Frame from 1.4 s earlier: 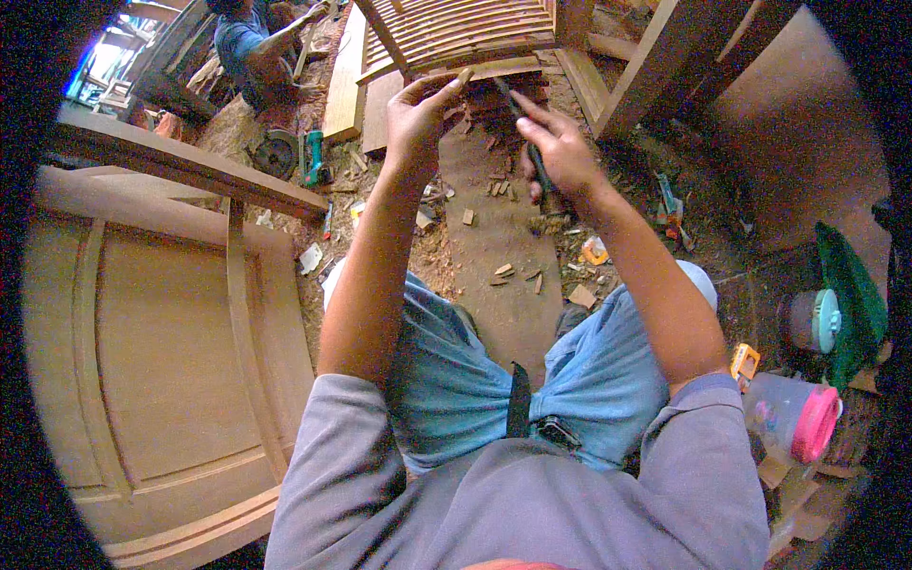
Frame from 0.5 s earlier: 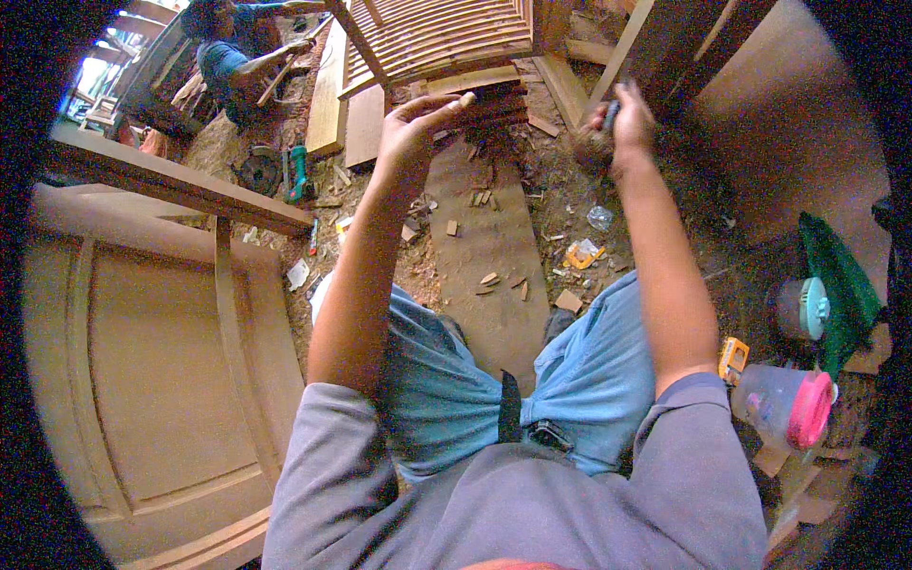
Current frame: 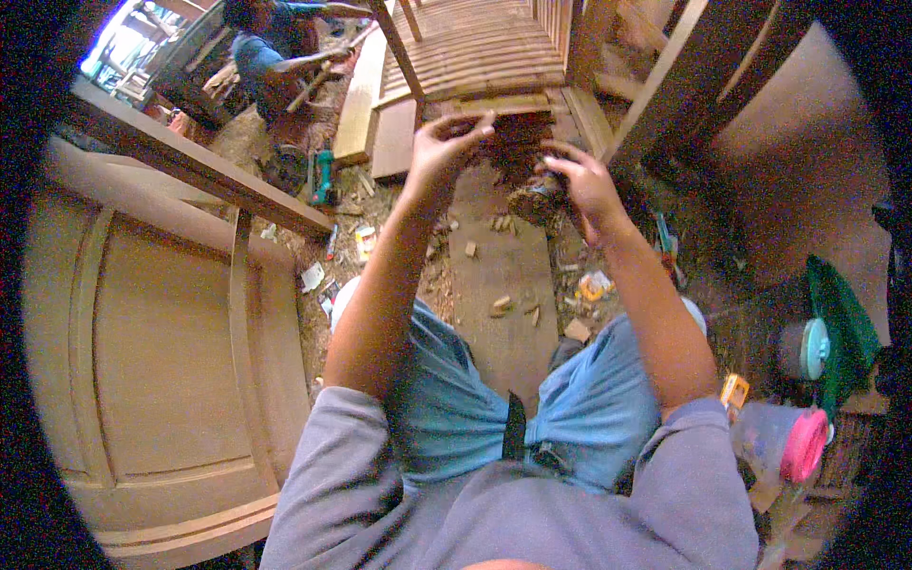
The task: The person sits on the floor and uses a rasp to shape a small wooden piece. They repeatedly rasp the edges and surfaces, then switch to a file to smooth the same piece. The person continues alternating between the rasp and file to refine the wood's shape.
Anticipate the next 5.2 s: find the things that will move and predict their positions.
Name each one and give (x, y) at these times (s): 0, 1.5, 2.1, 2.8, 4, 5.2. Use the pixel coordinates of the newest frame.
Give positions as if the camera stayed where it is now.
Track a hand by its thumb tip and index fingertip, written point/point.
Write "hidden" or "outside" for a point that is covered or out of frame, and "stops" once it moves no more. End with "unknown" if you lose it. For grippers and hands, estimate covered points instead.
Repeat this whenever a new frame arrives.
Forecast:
chisel with frayed wooden handle: (546, 185) (735, 224) (742, 331) (720, 329) (713, 335) (710, 326)
small wooden peg: (489, 117) (616, 205) hidden hidden hidden hidden
left hand: (492, 125)/(488, 122) (614, 209)/(608, 197) (665, 320)/(677, 298) (662, 329)/(660, 318) stops
right hand: (553, 172)/(542, 144) (773, 185)/(744, 187) (781, 309)/(749, 305) (760, 311)/(736, 303) (743, 325)/(721, 310) (743, 312)/(720, 305)

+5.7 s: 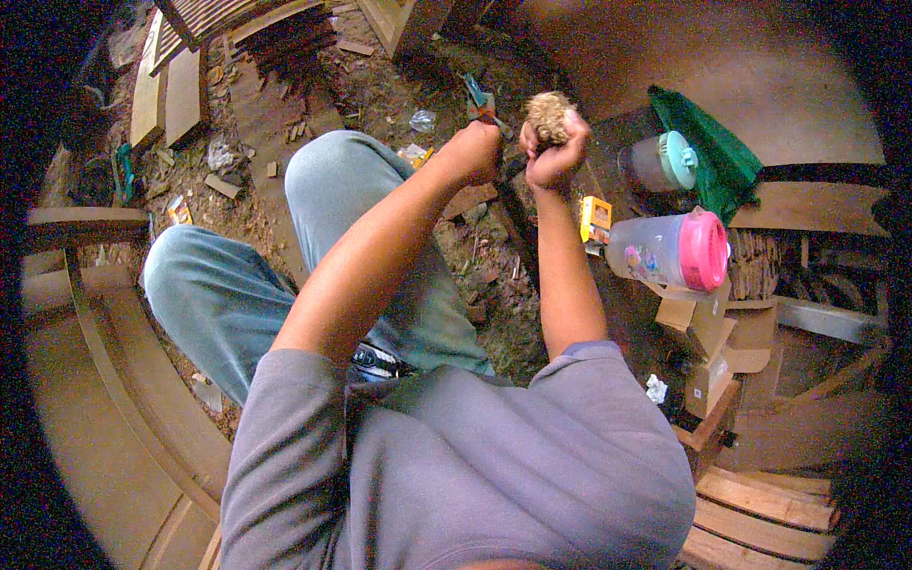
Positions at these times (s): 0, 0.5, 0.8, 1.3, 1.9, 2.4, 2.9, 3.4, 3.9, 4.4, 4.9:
chisel with frayed wooden handle: (540, 138) (544, 139) (548, 140) (548, 140) (535, 139) (535, 136) (536, 146) (522, 131) (527, 128) (526, 135) (522, 133)
right hand: (574, 112)/(542, 114) (578, 115)/(549, 119) (582, 116)/(550, 117) (579, 118)/(547, 116) (573, 112)/(540, 110) (577, 121)/(548, 106) (573, 121)/(547, 120) (557, 114)/(524, 110) (569, 108)/(539, 109) (568, 112)/(535, 111) (557, 103)/(530, 111)

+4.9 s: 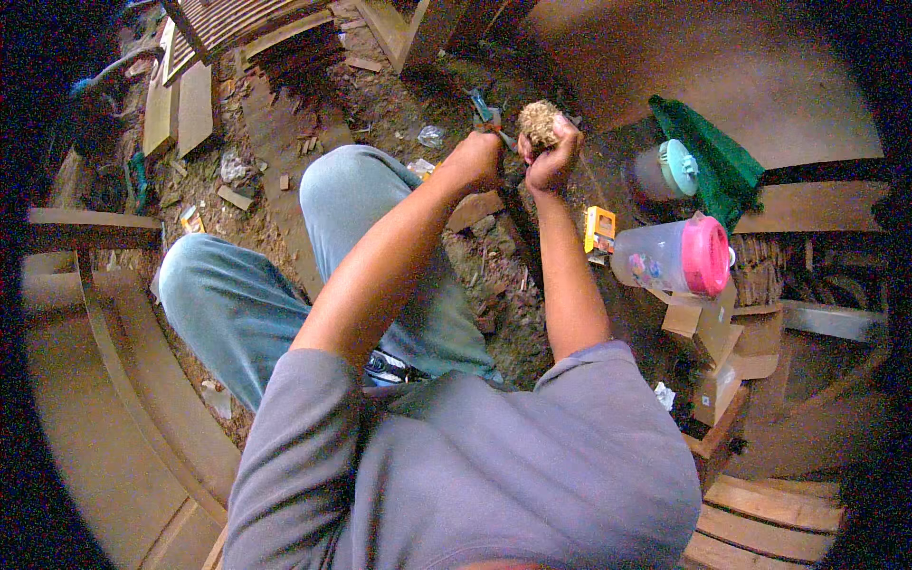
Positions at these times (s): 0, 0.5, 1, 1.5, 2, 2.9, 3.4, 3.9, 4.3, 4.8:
chisel with frayed wooden handle: (533, 144) (532, 143) (534, 142) (541, 144) (539, 137) (542, 138) (543, 137) (551, 164) (556, 234) (571, 273)
small wooden peg: hidden hidden hidden hidden hidden hidden hidden (487, 112) (345, 80) (212, 101)
left hand: (493, 175)/(491, 164) (488, 167)/(487, 160) (490, 170)/(490, 161) (491, 170)/(489, 161) (490, 169)/(489, 155) (490, 162)/(490, 157) (491, 165)/(497, 159) (484, 117)/(468, 105) (346, 97)/(349, 95) (209, 127)/(228, 91)
right hand: (566, 114)/(540, 123) (563, 115)/(535, 122) (571, 116)/(540, 116) (577, 122)/(543, 118) (573, 112)/(541, 110) (575, 117)/(544, 113) (574, 115)/(545, 118) (590, 155)/(562, 140) (595, 256)/(568, 228) (561, 291)/(559, 256)

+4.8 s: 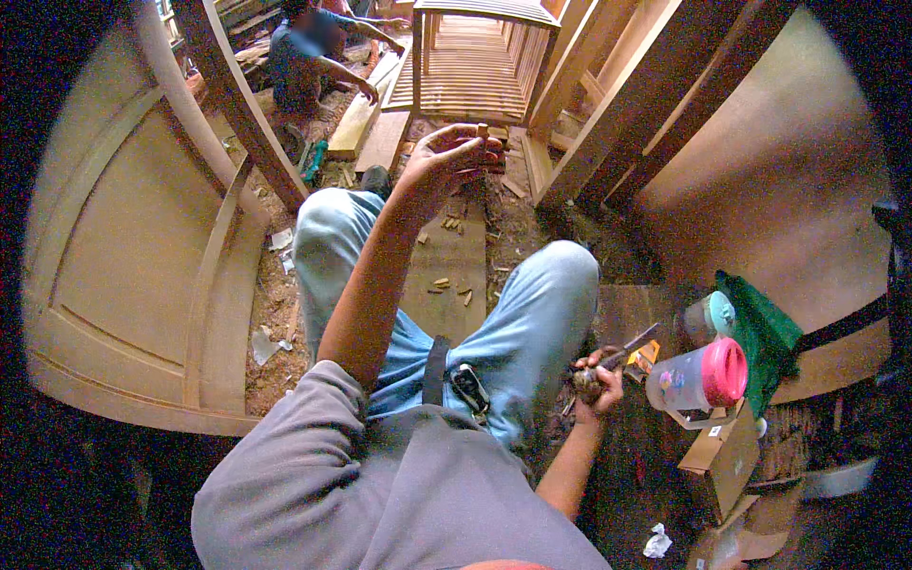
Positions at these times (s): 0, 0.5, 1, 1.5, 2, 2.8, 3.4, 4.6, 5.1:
chisel with frayed wooden handle: (613, 362) (630, 271) (537, 139) (526, 156) (515, 152) (520, 156) (513, 151) (511, 146) (505, 152)
small wooden peg: (482, 131) (475, 99) (482, 89) (506, 98) (503, 100) (507, 111) stops
left hand: (478, 139)/(487, 133) (472, 102)/(474, 102) (483, 88)/(483, 95) (506, 99)/(505, 101) (503, 102)/(503, 103) (507, 112)/(508, 115) (503, 118)/(503, 117) stops
right hand: (601, 372)/(607, 348) (626, 269)/(621, 238) (529, 146)/(528, 132) (518, 159)/(525, 136) (510, 154)/(515, 133) (518, 152)/(520, 132) (511, 155)/(514, 134) (507, 148)/(510, 130) (503, 149)/(506, 136)

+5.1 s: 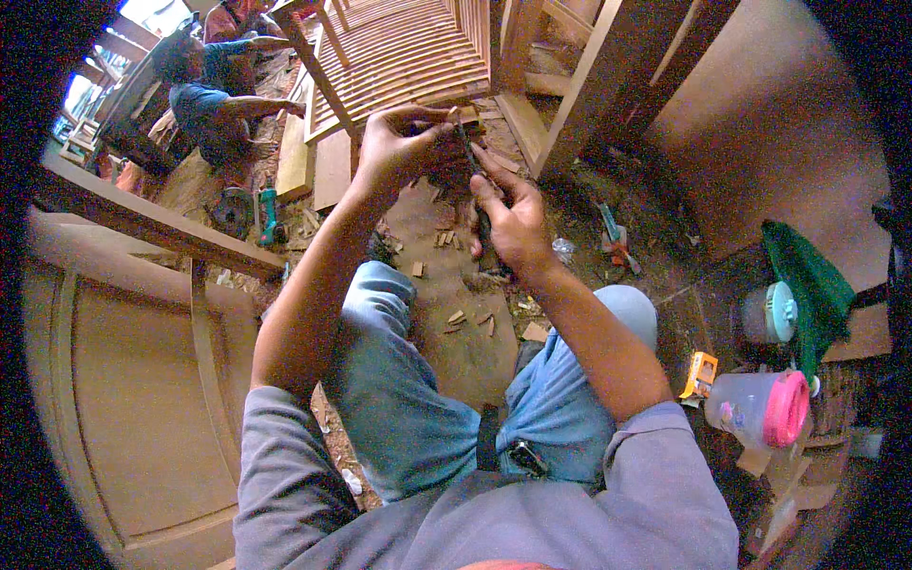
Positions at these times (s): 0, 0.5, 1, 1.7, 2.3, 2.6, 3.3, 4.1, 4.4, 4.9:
chisel with frayed wooden handle: (477, 185) (548, 170) (488, 191) (480, 192) (592, 154) (545, 178) (482, 192) (496, 173) (607, 166) (503, 176)
small wooden peg: (455, 115) (457, 135) (432, 130) (444, 132) (487, 157) (485, 151) (430, 127) (480, 105) (491, 138) (427, 118)
left hand: (453, 127)/(448, 117) (457, 149)/(454, 139) (435, 142)/(433, 129) (434, 162)/(440, 142) (470, 173)/(467, 170) (482, 163)/(478, 151) (428, 140)/(426, 128) (474, 125)/(472, 114) (486, 154)/(480, 146) (424, 127)/(422, 122)
right hand: (473, 184)/(472, 154) (547, 151)/(543, 117) (479, 196)/(471, 154) (470, 204)/(463, 165) (600, 129)/(609, 118) (546, 143)/(545, 119) (479, 204)/(467, 165) (493, 167)/(502, 133) (618, 135)/(629, 120) (501, 178)/(495, 141)

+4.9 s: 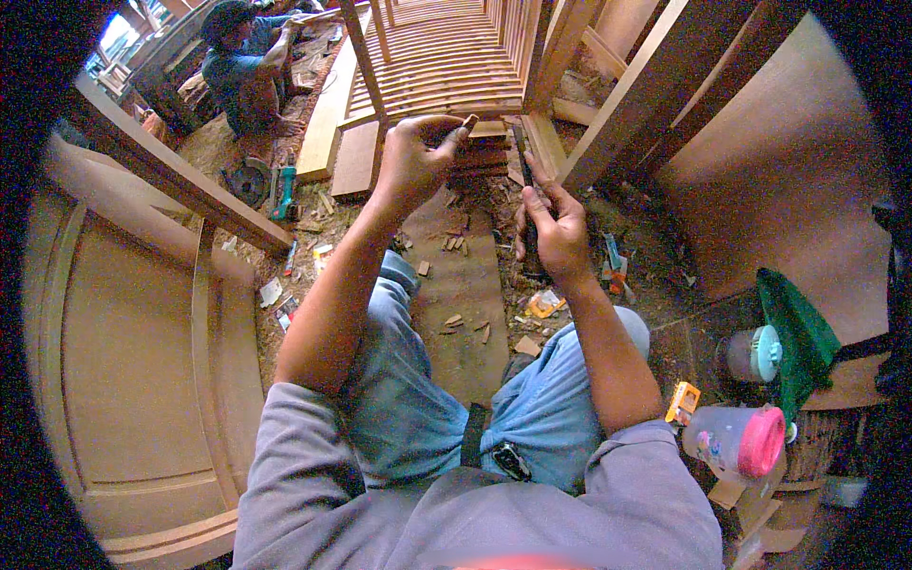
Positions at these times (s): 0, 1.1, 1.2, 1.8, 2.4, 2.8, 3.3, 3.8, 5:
chisel with frayed wooden handle: (529, 188) (640, 199) (629, 199) (501, 200) (596, 195) (544, 195) (536, 202) (511, 203) (501, 210)
small wooden peg: (470, 123) (514, 166) (509, 158) (464, 136) (472, 140) (464, 128) (460, 124) (464, 131) (463, 136)
left hand: (467, 130)/(465, 125) (511, 181)/(508, 174) (509, 173)/(508, 165) (459, 143)/(466, 142) (471, 150)/(472, 148) (464, 140)/(468, 133) (461, 138)/(466, 131) (463, 140)/(467, 134) (465, 151)/(460, 143)
right hand: (527, 189)/(527, 155) (648, 167)/(641, 161) (650, 171)/(646, 162) (501, 214)/(492, 176) (609, 166)/(613, 141) (536, 198)/(543, 151) (528, 203)/(536, 154) (504, 216)/(503, 171) (497, 217)/(491, 182)

